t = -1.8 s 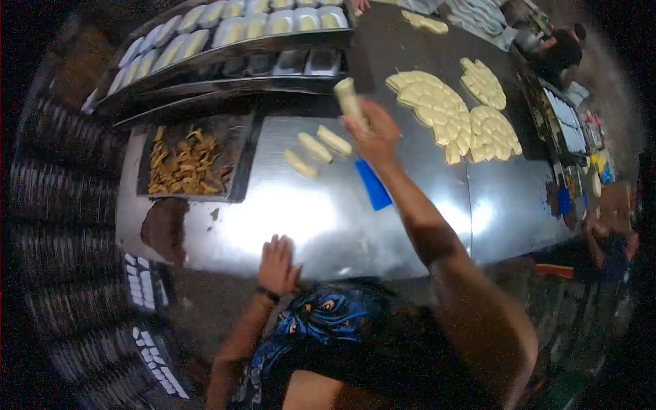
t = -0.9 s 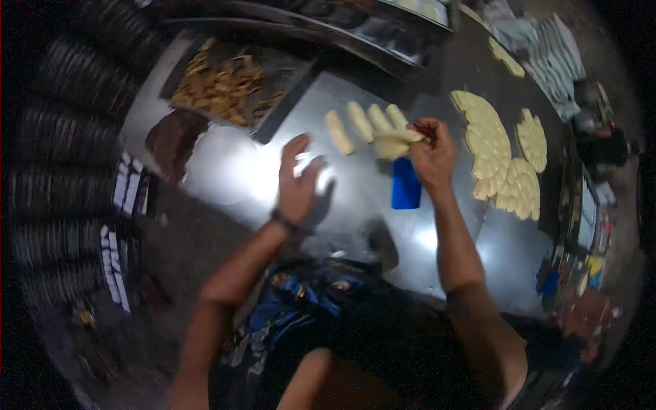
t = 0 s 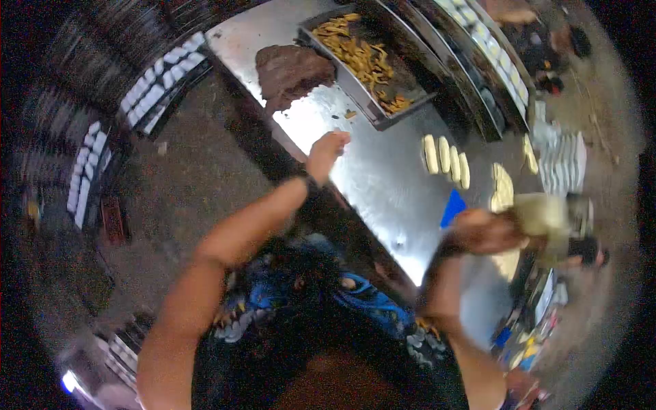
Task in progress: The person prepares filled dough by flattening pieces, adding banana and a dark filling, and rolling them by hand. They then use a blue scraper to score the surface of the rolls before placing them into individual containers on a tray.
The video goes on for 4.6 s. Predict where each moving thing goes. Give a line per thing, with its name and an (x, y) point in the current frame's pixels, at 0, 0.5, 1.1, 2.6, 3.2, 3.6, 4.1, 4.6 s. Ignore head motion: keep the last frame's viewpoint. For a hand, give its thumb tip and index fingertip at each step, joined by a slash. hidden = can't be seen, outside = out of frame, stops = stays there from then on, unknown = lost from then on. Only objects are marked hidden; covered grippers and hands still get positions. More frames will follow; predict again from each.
pale dough piece: (539, 223) (376, 183) (375, 171) (374, 175) stops
small lump of dark filling: hidden hidden (344, 119) (377, 164) (377, 164) (377, 164) (374, 166) hidden
banana slice: hidden hidden hidden hidden (383, 53) (397, 57) (377, 163) hidden
left hand: (340, 134)/(348, 138) (378, 203)/(377, 173) (369, 233)/(381, 202) (344, 140)/(344, 133) (341, 141)/(341, 133) (341, 142)/(341, 135) (372, 164)/(366, 146) (367, 202)/(364, 187)
right hand: (460, 197)/(471, 180) (298, 118)/(292, 106) (350, 126)/(346, 116) (409, 83)/(405, 80) (382, 50)/(383, 45) (402, 64)/(400, 59) (385, 168)/(381, 156) (390, 197)/(382, 189)

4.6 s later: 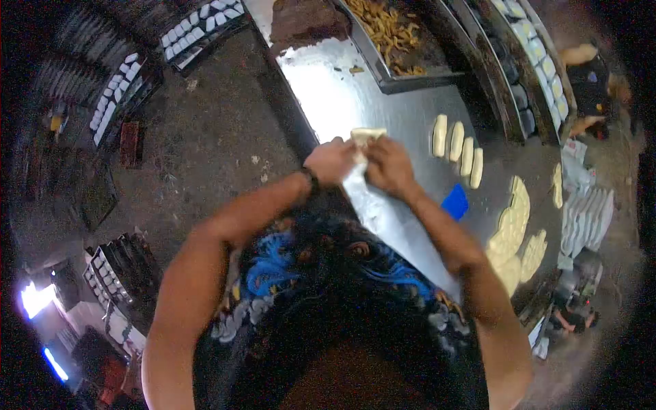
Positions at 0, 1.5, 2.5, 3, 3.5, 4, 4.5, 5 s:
pale dough piece: (366, 141) hidden (424, 133) stops
blue plastic scraper: (455, 203) (455, 203) (455, 203) (455, 207) (429, 152) (436, 101) (434, 124) (427, 151)
left hand: (351, 163)/(352, 147) (289, 181)/(297, 170) (364, 156)/(365, 157) (397, 98)/(401, 97) outside (360, 8)/outside stops
right hand: (374, 163)/(368, 152) (342, 182)/(350, 163) (427, 163)/(438, 157) (444, 206)/(461, 225) (417, 166)/(448, 174) (415, 113)/(454, 123) (409, 130)/(445, 144) (407, 156)/(438, 172)

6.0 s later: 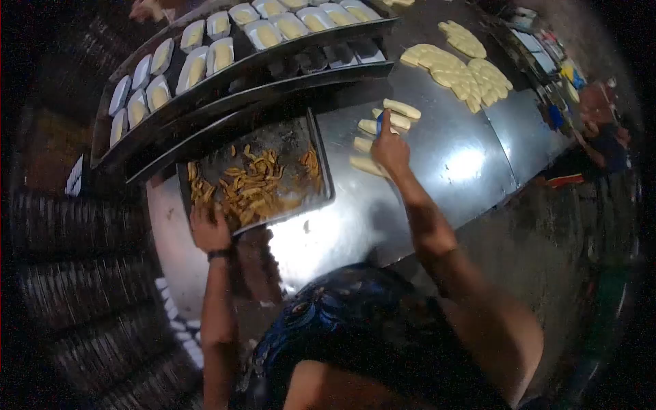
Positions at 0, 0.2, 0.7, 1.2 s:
blue plastic scraper: (380, 123) (388, 133) (424, 105) (413, 85)
right hand: (379, 138)/(390, 106) (388, 147)/(401, 115) (415, 117)/(434, 91) (401, 104)/(417, 82)

